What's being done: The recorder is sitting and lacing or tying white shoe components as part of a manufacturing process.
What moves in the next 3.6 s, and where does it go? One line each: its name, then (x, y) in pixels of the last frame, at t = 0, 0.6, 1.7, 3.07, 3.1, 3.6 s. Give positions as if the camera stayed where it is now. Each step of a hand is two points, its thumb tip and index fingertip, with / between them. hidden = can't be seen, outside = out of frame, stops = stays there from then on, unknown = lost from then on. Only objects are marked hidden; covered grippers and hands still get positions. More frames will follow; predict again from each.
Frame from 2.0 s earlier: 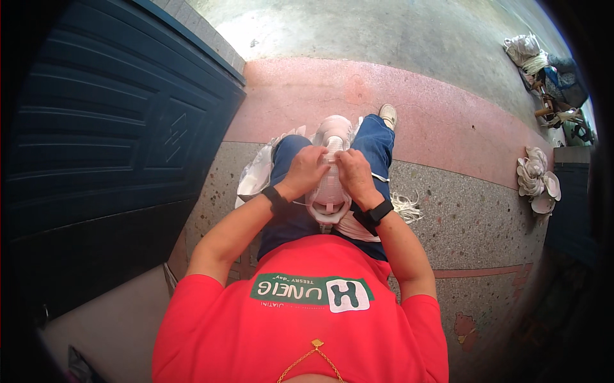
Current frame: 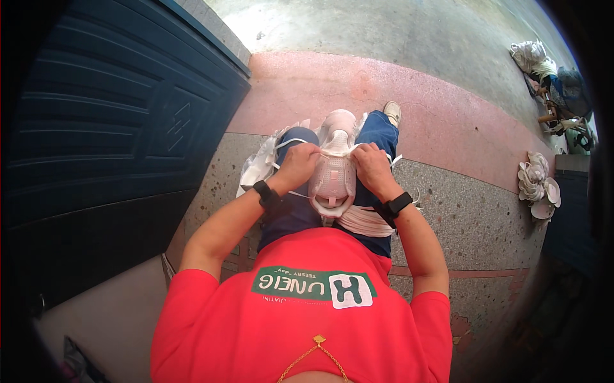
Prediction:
left hand: (320, 155)/(320, 151) (316, 156)/(312, 158) (317, 170)/(318, 162) (314, 169)/(320, 159) (314, 169)/(320, 160) (325, 186)/(331, 178)
right hand: (356, 159)/(355, 159) (349, 159)/(353, 156) (350, 171)/(350, 163) (324, 168)/(330, 168) (324, 168)/(330, 167) (341, 199)/(347, 199)

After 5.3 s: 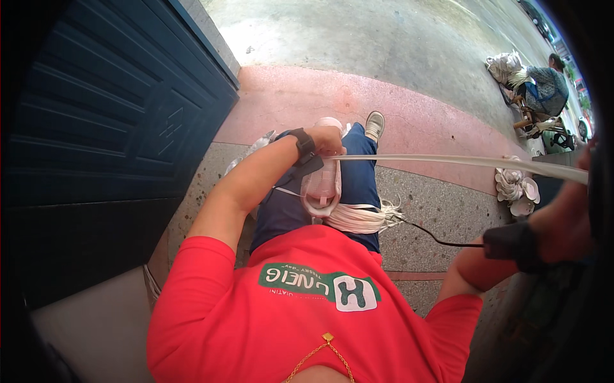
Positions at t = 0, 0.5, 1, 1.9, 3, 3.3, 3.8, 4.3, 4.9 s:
white flat shoelace: (422, 158) (412, 155) (396, 151) (349, 172) (323, 159) (329, 160) stops
left hand: (343, 153)/(333, 155) (323, 129)/(320, 136) (316, 161)/(315, 161) (321, 150)/(322, 153) (128, 101)/(130, 104) (235, 124)/(244, 125) (305, 165)/(303, 166) (310, 163)/(306, 166) (317, 173)/(312, 167)

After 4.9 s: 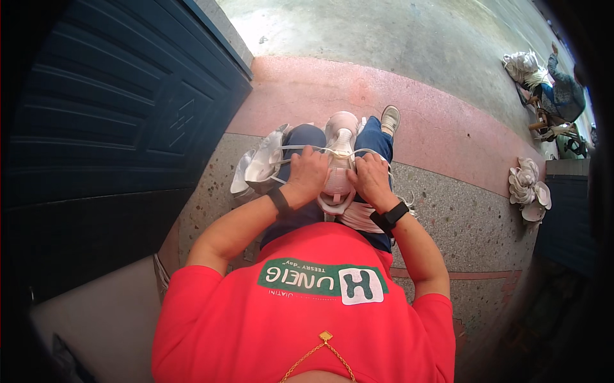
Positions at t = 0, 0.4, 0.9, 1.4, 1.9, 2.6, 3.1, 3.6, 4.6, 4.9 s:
white flat shoelace: (341, 153) (349, 156) (356, 148) (381, 166) (347, 160) (346, 161) (384, 161) (406, 147) (340, 158) (339, 159)
left hand: (329, 170)/(324, 164) (337, 159)/(337, 155) (350, 145)/(350, 138) (342, 141)/(342, 140) (320, 155)/(319, 153) (322, 154)/(324, 149) (331, 148)/(324, 156) (365, 156)/(368, 160) (323, 168)/(327, 166) (318, 169)/(316, 169)

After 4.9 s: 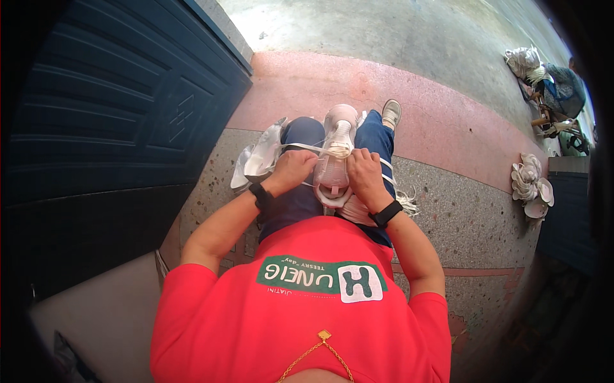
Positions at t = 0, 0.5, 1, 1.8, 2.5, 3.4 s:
left hand: (317, 162)/(315, 162) (322, 161)/(319, 164) (322, 170)/(317, 164) (342, 144)/(343, 147) (327, 165)/(326, 166) (337, 166)/(334, 166)

